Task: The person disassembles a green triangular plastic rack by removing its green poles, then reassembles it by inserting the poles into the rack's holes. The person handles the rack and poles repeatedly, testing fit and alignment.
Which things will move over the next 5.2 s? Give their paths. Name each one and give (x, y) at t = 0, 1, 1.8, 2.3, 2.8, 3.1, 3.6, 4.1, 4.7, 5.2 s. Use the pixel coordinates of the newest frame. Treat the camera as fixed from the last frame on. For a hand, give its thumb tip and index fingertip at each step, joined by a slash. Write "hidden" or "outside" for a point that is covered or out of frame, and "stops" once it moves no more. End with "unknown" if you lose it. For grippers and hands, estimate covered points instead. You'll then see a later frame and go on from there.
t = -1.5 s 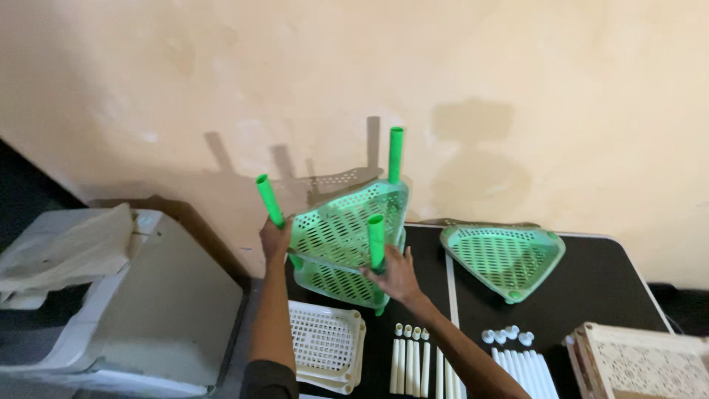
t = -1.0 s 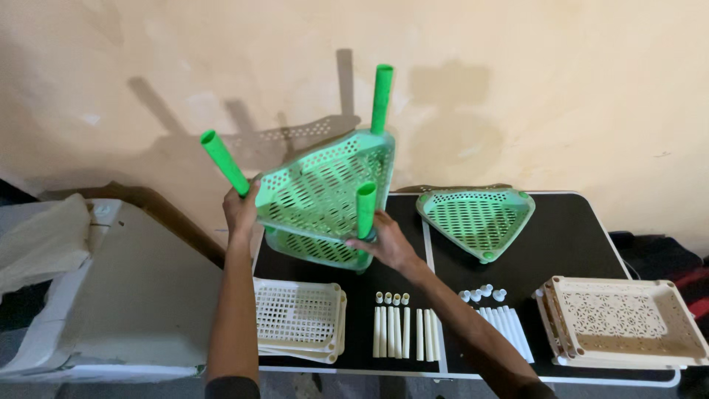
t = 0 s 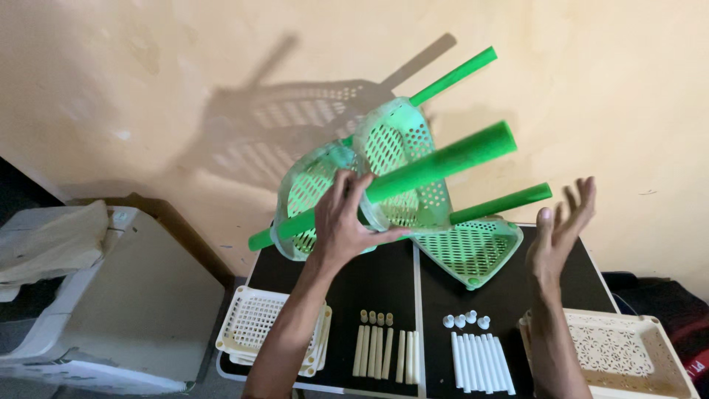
green triangular two-tier rack: (366, 183) (355, 205) (367, 186) (378, 200) (378, 193) (375, 190) (351, 189) (329, 190) (313, 217) (316, 225)
green plastic pole: (441, 162) (491, 233) (501, 238) (484, 239) (465, 246) (449, 257) (435, 268) (409, 255) (394, 252) (390, 266)
green plastic pole: (501, 204) hidden (460, 144) (476, 181) (468, 189) (460, 205) (450, 216) (318, 222) (263, 226) (259, 220)
green plastic pole: (454, 75) (457, 133) (382, 50) (421, 73) (444, 80) (461, 84) (448, 84) (415, 111) (380, 175) (376, 190)
left hand: (406, 231)/(372, 178) (427, 268)/(419, 210) (318, 220)/(289, 195) (315, 225)/(299, 200) (330, 199)/(294, 196) (395, 222)/(365, 217) (400, 236)/(351, 222) (305, 231)/(320, 225) (263, 233)/(282, 237) (258, 228)/(279, 233)
right hand: (544, 207)/(593, 181) (431, 246)/(428, 215) (488, 196)/(478, 186) (462, 205)/(459, 208) (455, 213)/(450, 210) (443, 221)/(438, 219) (427, 227)/(422, 227) (390, 219)/(395, 210) (376, 221)/(384, 203) (372, 238)/(381, 218)

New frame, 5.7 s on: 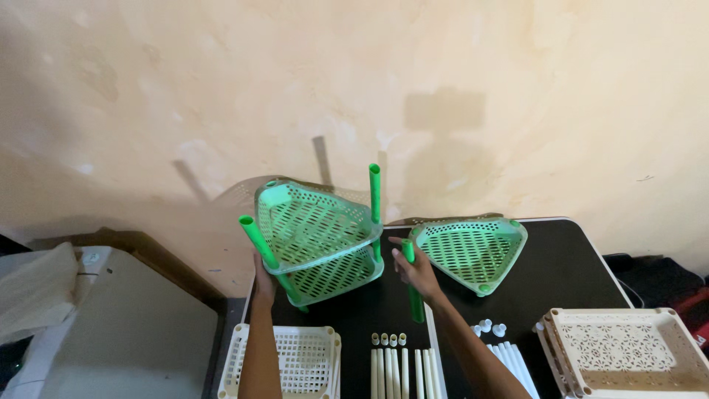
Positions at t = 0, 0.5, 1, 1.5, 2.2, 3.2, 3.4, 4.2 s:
green plastic pole: (412, 280) (443, 254) (465, 256) (471, 286) (457, 270) (437, 306) (436, 301) (421, 293)
left hand: (254, 253)/(276, 249) (390, 275)/(387, 261) (462, 281)/(459, 253) (467, 290)/(470, 272) (450, 298)/(449, 284) (437, 321)/(435, 316) (436, 317)/(433, 313) (420, 308)/(414, 302)
right hand: (395, 254)/(391, 240) (420, 260)/(414, 228) (463, 281)/(465, 237) (485, 289)/(487, 260) (457, 292)/(460, 277) (438, 314)/(441, 304) (436, 310)/(439, 300) (423, 303)/(425, 290)

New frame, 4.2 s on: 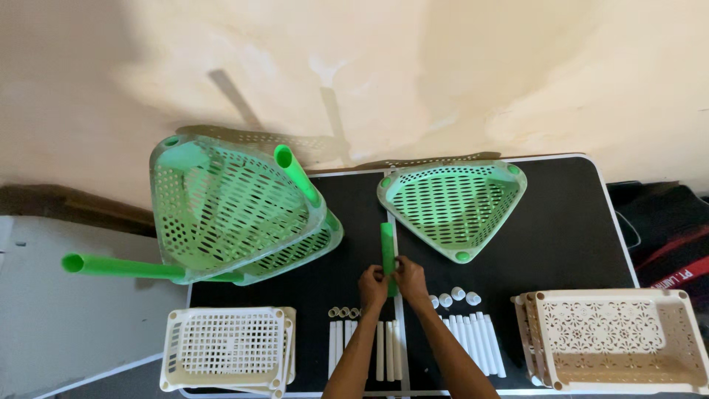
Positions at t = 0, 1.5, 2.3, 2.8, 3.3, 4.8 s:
green triangular two-tier rack: (241, 211) (241, 211) (241, 211) (241, 220) (276, 190) (179, 205)
green plastic pole: (122, 267) (122, 267) (122, 267) (122, 267) (155, 215) outside
green plastic pole: (297, 175) (297, 175) (297, 175) (297, 175) (315, 152) hidden
left hand: (388, 274)/(382, 267) (388, 292)/(388, 284) (352, 322)/(354, 311) (201, 296)/(183, 284) (221, 251)/(200, 230) outside/(217, 367)
right hand: (391, 270)/(394, 255) (407, 296)/(408, 282) (372, 318)/(373, 298) (203, 315)/(181, 299) (175, 268)/(172, 249) outside/(248, 391)

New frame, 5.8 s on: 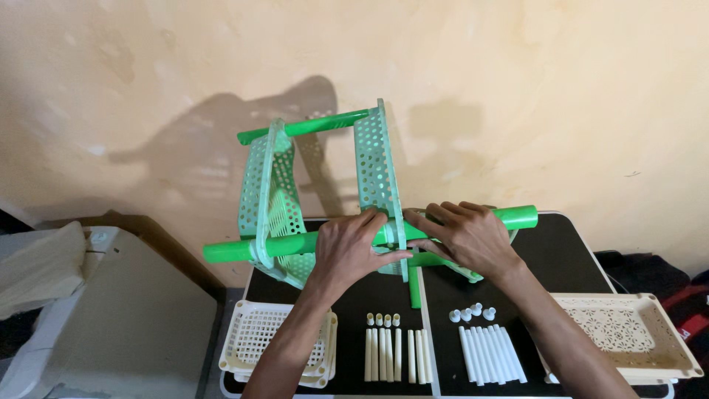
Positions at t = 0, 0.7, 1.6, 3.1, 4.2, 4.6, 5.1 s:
green triangular two-tier rack: (323, 197) (325, 173) (351, 203) (304, 220) (295, 220) stops
green plastic pole: (471, 223) (536, 245) (448, 231) (381, 232) (416, 273) (395, 237) (426, 304)
green plastic pole: (432, 259) (467, 162) (465, 167) (369, 178) (351, 165) stops
left hand: (410, 258)/(378, 227) (344, 227)/(318, 214) (332, 254)/(317, 237) (287, 253)/(282, 246) (396, 263)/(414, 272) (394, 244)/(395, 226) (426, 317)/(432, 307)
right hand: (414, 248)/(411, 212) (519, 208)/(524, 211) (432, 205)/(443, 197) (362, 210)/(370, 214) (391, 274)/(386, 242) (398, 308)/(409, 253) (431, 294)/(420, 282)

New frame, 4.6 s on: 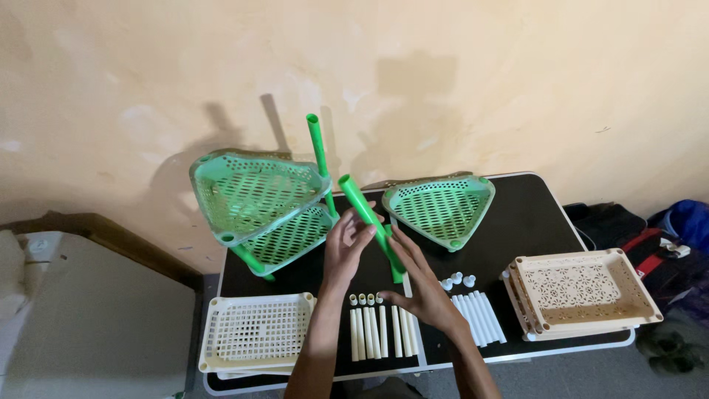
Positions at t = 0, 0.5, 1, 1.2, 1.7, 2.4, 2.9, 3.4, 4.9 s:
green plastic pole: (372, 224) (409, 289) (400, 293) (406, 297) (395, 286) (395, 286) (402, 273) (410, 273) (402, 250)
left hand: (372, 231)/(372, 211) (410, 302)/(416, 293) (402, 299)/(401, 284) (402, 297)/(403, 282) (404, 289)/(395, 276) (385, 272)/(394, 277) (396, 261)/(367, 240) (414, 286)/(405, 272) (406, 263)/(401, 249)
right hand: (381, 299)/(388, 242) (414, 276)/(402, 262) (406, 274)/(400, 259) (406, 274)/(394, 268) (412, 278)/(400, 271) (399, 310)/(409, 305) (422, 310)/(429, 289) (412, 301)/(417, 298) (410, 263)/(414, 253)

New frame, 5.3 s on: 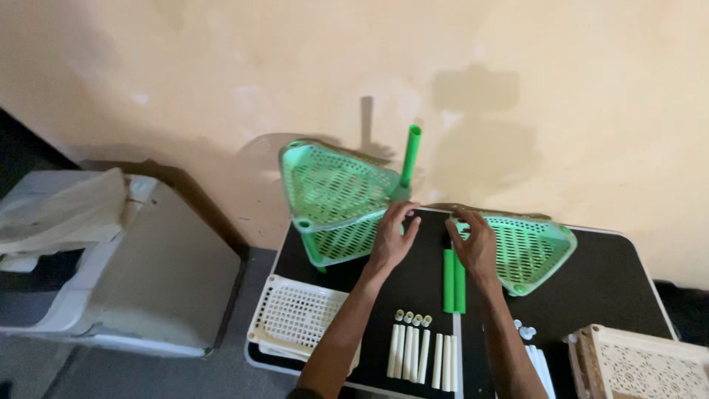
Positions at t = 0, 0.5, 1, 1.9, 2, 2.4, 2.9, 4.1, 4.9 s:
green triangular two-tier rack: (338, 202) (340, 193) (344, 198) (314, 202) (313, 207) (338, 178) (351, 218) (397, 207) (360, 211)
green plastic pole: (410, 155) (410, 155) (415, 161) (484, 230) (484, 242) (509, 259) (512, 257) (514, 239) (458, 255)
left hand: (418, 219)/(417, 204) (318, 219)/(283, 202) (311, 219)/(297, 211) (323, 147)/(304, 130) (333, 144)/(313, 125) (420, 284)/(420, 198) (436, 282)/(436, 215) (350, 220)/(321, 176) (292, 209)/(277, 189)
right hand: (448, 222)/(454, 208) (354, 226)/(350, 205) (360, 223)/(354, 214) (410, 269)/(410, 232) (408, 275)/(415, 244) (405, 272)/(434, 242) (414, 268)/(442, 230) (496, 231)/(506, 232) (437, 219)/(445, 224)

